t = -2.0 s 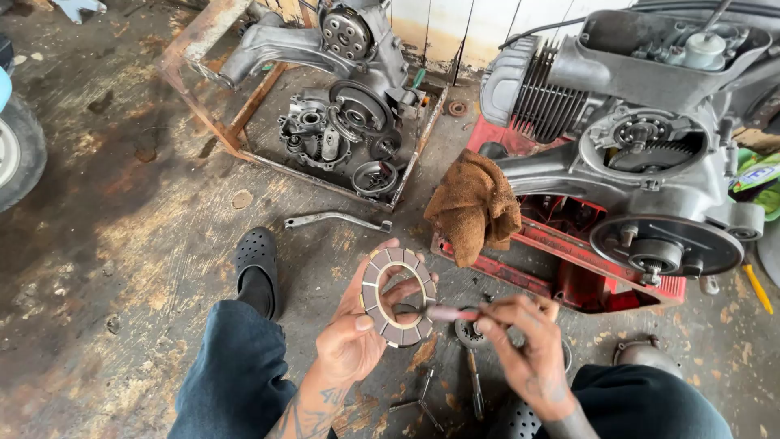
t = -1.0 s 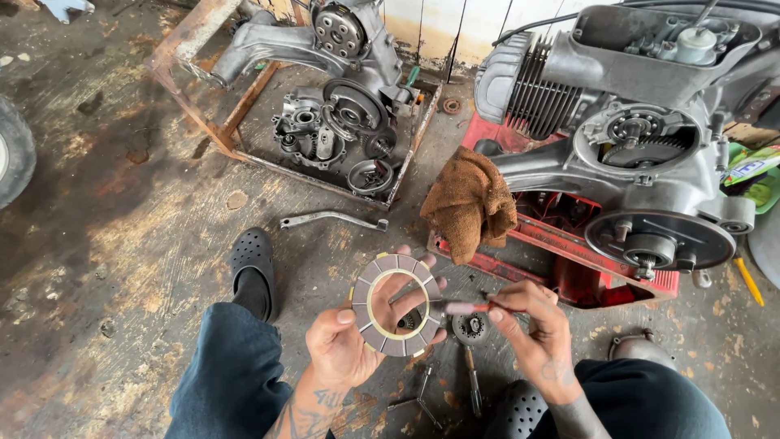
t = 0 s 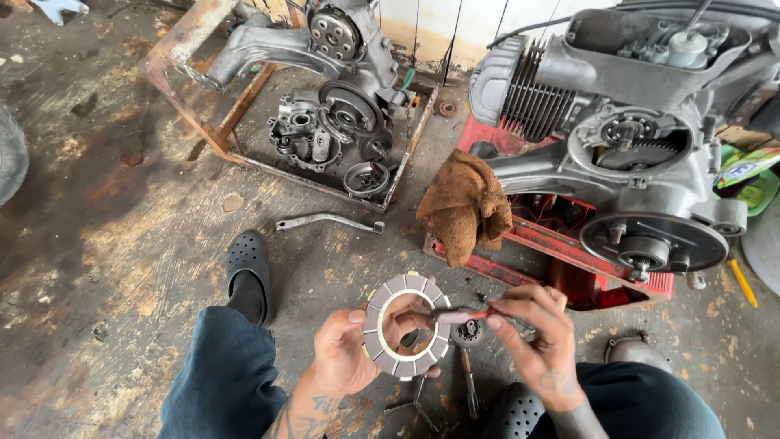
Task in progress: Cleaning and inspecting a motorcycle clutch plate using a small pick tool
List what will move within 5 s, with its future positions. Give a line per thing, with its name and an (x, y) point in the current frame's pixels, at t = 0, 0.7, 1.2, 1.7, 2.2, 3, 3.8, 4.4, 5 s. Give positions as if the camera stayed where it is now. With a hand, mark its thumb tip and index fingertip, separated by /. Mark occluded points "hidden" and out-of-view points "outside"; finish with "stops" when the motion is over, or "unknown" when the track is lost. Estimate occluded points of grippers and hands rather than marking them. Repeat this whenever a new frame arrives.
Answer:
segmented clutch friction plate: (407, 326) (415, 338) (422, 346) (434, 355) (434, 352) (436, 345) (434, 335) (419, 324) (395, 304)
small pink and red handled tool: (463, 316) (457, 325) (469, 309) (464, 305) (461, 312) (430, 344) (446, 327) (435, 343) (442, 337)
left hand: (364, 307)/(434, 276) (376, 305)/(437, 314) (392, 305)/(446, 331) (410, 319)/(453, 338) (409, 316)/(449, 337) (411, 310)/(447, 334) (411, 305)/(447, 324) (385, 301)/(438, 289) (355, 301)/(407, 260)
right hand: (486, 325)/(489, 308) (482, 329)/(487, 313) (491, 319)/(494, 306) (485, 316)/(489, 304) (481, 320)/(486, 306) (456, 344)/(457, 326) (469, 333)/(476, 318) (458, 345)/(463, 335) (462, 343)/(467, 332)

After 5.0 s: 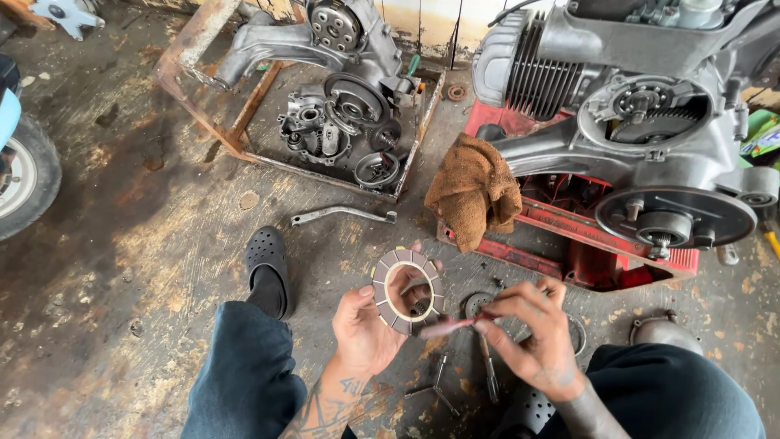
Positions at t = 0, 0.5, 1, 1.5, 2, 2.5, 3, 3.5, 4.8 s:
segmented clutch friction plate: (407, 291) (418, 305) (399, 297) (404, 298) (409, 304) (415, 309) (416, 315) (429, 328) (449, 351)
small pink and red handled tool: (456, 324) (444, 334) (447, 332) (454, 328) (454, 329) (465, 324) (472, 322) (472, 315) (465, 316)
left hand: (367, 289)/(419, 247) (376, 288)/(440, 261) (354, 284)/(417, 250) (356, 283)/(426, 252) (364, 287)/(432, 262) (371, 286)/(433, 290) (374, 288)/(443, 277) (394, 296)/(456, 298) (423, 312)/(481, 315)
right hand: (477, 330)/(482, 319) (467, 337)/(472, 323) (469, 336)/(473, 323) (476, 331)/(480, 316) (480, 331)/(487, 315) (494, 325)/(500, 311) (497, 325)/(503, 311) (496, 319)/(502, 308) (485, 321)/(492, 310)

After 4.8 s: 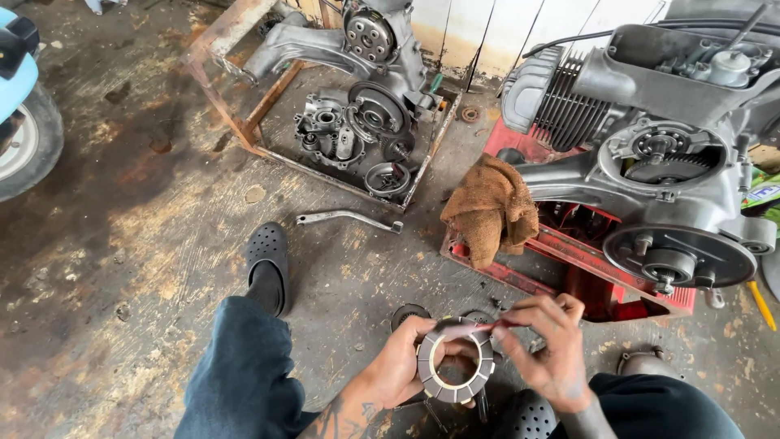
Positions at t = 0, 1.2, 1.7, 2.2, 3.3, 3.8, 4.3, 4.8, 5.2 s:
segmented clutch friction plate: (455, 362) (419, 294) (411, 291) (415, 297) (417, 301) (419, 305) (420, 307) (422, 305) (419, 313)
small pink and red handled tool: (472, 329) (457, 331) (455, 324) (444, 338) (464, 329) (481, 306) (465, 333) (450, 349) (478, 315)
left hand: (433, 321)/(487, 330) (388, 296)/(415, 247) (374, 289)/(407, 243) (379, 293)/(416, 252) (377, 291)/(423, 253) (381, 300)/(426, 256) (379, 297)/(426, 257) (383, 298)/(425, 258) (384, 302)/(446, 276)
right hand: (492, 336)/(499, 326) (462, 340)/(467, 341) (468, 334)/(469, 329) (467, 348)/(471, 337) (481, 339)/(485, 329) (505, 321)/(511, 312) (482, 346)/(484, 333) (476, 357)/(479, 338) (492, 330)/(497, 321)

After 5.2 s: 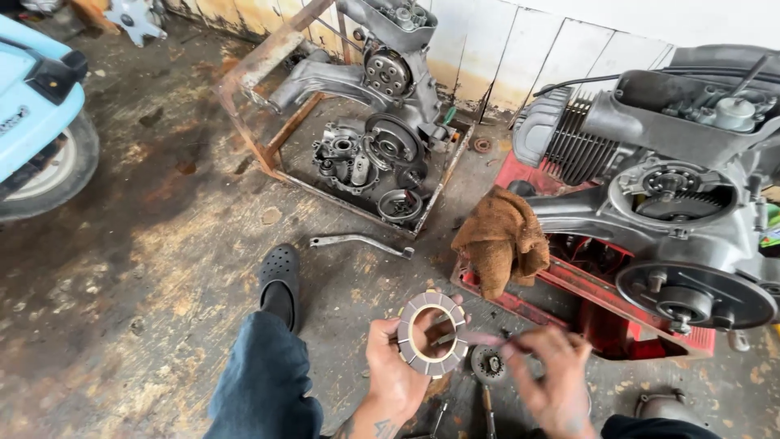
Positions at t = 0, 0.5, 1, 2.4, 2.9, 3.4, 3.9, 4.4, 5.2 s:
segmented clutch friction plate: (433, 333) (442, 331) (434, 325) (387, 332) (413, 293) (432, 277) (435, 296) (441, 308) (439, 323)
small pink and red handled tool: (490, 340) (476, 365) (468, 354) (448, 321) (474, 308) (475, 309) (473, 319) (501, 309) (464, 340)
left hand: (398, 319)/(460, 297) (407, 317)/(457, 298) (400, 314)/(441, 287) (350, 323)/(385, 296) (381, 287)/(420, 265) (406, 276)/(431, 245) (400, 284)/(436, 262) (410, 292)/(447, 277) (408, 303)/(450, 290)
right hand: (504, 356)/(510, 347) (494, 375)/(503, 367) (487, 371)/(493, 356) (466, 332)/(471, 323) (483, 318)/(486, 315) (486, 323)/(493, 312) (483, 330)/(492, 329) (514, 326)/(524, 321) (487, 352)/(495, 346)

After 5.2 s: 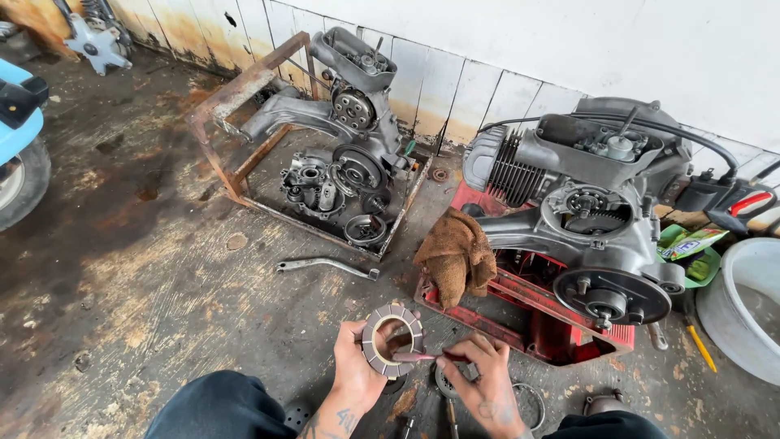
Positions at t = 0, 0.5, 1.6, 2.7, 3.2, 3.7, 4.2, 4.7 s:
small pink and red handled tool: (417, 357) (440, 339) (389, 371) (442, 345) (426, 366) (403, 391) (441, 350) (434, 355)
left hand: (362, 322)/(402, 308) (354, 321)/(388, 309) (346, 326)/(388, 304) (345, 333)/(389, 312) (348, 334)/(391, 310) (348, 331)/(394, 309) (348, 335)/(390, 312) (349, 333)/(389, 320)
right hand: (438, 367)/(446, 360) (452, 347)/(459, 346) (404, 378)/(413, 369) (455, 352)/(465, 347) (447, 367)/(448, 364) (424, 388)/(435, 377) (457, 353)/(463, 347) (447, 359)/(452, 355)

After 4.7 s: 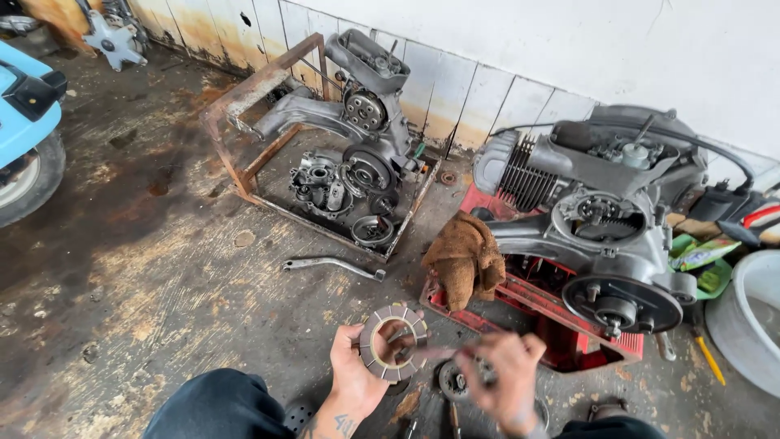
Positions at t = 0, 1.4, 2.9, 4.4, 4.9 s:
segmented clutch friction plate: (392, 343) (399, 344) (396, 336) (417, 363) (422, 368)
small pink and red handled tool: (445, 351) (427, 367) (450, 336) (459, 336) (440, 350)
left hand: (360, 326)/(400, 314) (369, 326)/(412, 314) (365, 322)/(403, 309) (394, 338)/(434, 340) (398, 337)/(436, 338)
right hand: (458, 355)/(463, 351) (446, 370)/(454, 359) (469, 353)/(478, 345) (469, 351)/(481, 345) (451, 361)/(457, 352)

